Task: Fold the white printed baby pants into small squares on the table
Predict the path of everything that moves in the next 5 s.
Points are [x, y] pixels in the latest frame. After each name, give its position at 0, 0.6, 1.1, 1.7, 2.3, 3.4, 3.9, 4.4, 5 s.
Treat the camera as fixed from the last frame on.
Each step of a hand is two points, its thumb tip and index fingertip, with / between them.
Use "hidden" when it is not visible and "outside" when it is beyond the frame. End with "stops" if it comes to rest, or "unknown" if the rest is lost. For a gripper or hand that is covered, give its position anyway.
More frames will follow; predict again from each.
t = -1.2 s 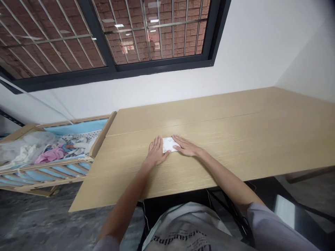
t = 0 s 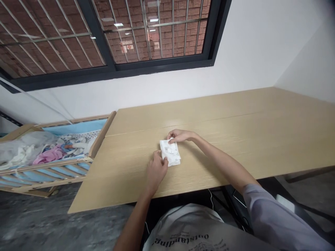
white printed baby pants: [170, 153] [170, 154] [170, 154] [170, 155] [170, 154] hidden [126, 238] [133, 222] [121, 231]
left hand: [165, 158]/[161, 152] [172, 166]/[169, 159] [181, 176]/[177, 166] [181, 177]/[177, 164] [165, 154]/[158, 158] unknown
right hand: [170, 144]/[168, 141] [167, 149]/[162, 141] [171, 168]/[160, 161] [169, 155]/[161, 146] [189, 129]/[186, 127] outside/[122, 248] [132, 235]/[122, 232] [134, 217]/[128, 215] [121, 228]/[119, 225]

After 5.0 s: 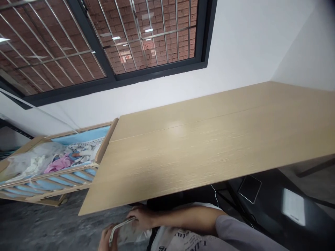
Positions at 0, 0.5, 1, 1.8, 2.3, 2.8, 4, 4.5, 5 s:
white printed baby pants: [128, 232] [99, 240] [128, 198] [173, 153] [173, 152] [172, 152] [165, 152] [161, 157] [161, 158]
right hand: [128, 229]/[126, 226] [128, 226]/[124, 225] [151, 180]/[151, 171] [178, 126]/[179, 124] [177, 125]/[177, 125] [179, 124]/[180, 125] [169, 124]/[169, 122] [153, 131]/[154, 129] [149, 132]/[149, 130]

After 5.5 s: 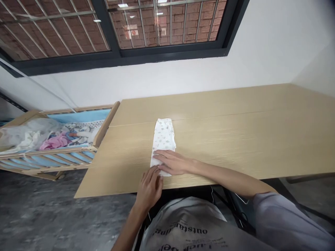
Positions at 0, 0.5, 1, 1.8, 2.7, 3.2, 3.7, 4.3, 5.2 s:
white printed baby pants: [164, 146] [163, 145] [164, 148] [164, 147] [170, 143] [167, 138] stops
left hand: [160, 178]/[163, 172] [166, 187]/[167, 173] [166, 188]/[168, 174] [158, 181]/[162, 172] [162, 138]/[163, 136] [159, 124]/[160, 124] [174, 157]/[165, 149] [172, 159]/[164, 151] [161, 152]/[165, 151]
right hand: [159, 166]/[153, 158] [162, 168]/[152, 160] [162, 135]/[157, 128] [170, 179]/[166, 174] [178, 134]/[175, 136] [170, 123]/[169, 125] [161, 145]/[153, 140] [162, 134]/[157, 127] [178, 148]/[175, 147]

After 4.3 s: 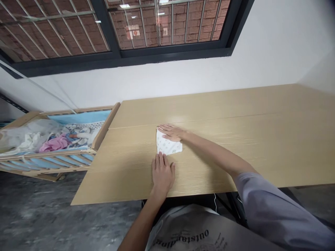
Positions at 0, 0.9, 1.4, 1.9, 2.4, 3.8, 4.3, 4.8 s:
white printed baby pants: [169, 142] [168, 140] [173, 147] [172, 140] [172, 141] [172, 141] [174, 138] [174, 142]
left hand: [173, 164]/[165, 155] [162, 156]/[166, 155] [165, 158]/[167, 159] [161, 135]/[163, 135] [162, 135]/[162, 132] [164, 152]/[165, 145] [166, 140]/[165, 137] [166, 148]/[164, 145]
right hand: [163, 137]/[158, 129] [180, 153]/[177, 151] [186, 155]/[184, 157] [178, 132]/[176, 132] [178, 131]/[178, 129] [183, 149]/[180, 133] [181, 141]/[176, 137] [176, 135]/[174, 128]

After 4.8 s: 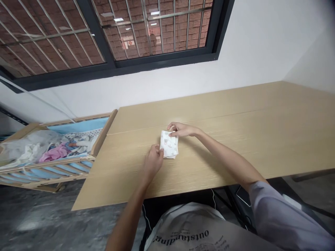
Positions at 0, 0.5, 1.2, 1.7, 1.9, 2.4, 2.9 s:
white printed baby pants: [169, 144] [171, 149] stops
left hand: [161, 149]/[159, 147] [164, 155]/[162, 156] [183, 168]/[177, 161] [183, 168]/[177, 157] [182, 168]/[176, 157] [168, 154]/[163, 152] [168, 148]/[165, 149]
right hand: [170, 137]/[168, 130] [171, 142]/[171, 136] [169, 162]/[160, 156] [168, 150]/[160, 143] [168, 146]/[161, 139] [178, 134]/[174, 127] [189, 151]/[185, 150]

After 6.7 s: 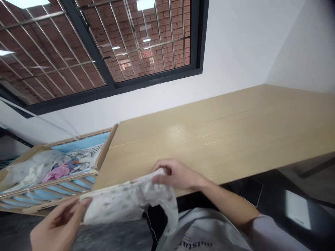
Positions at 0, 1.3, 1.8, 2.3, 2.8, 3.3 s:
white printed baby pants: [131, 199] [174, 156] [174, 156] [165, 155] [162, 161] [162, 162]
right hand: [151, 184]/[151, 178] [180, 131]/[177, 129] [179, 132]/[180, 131] unknown

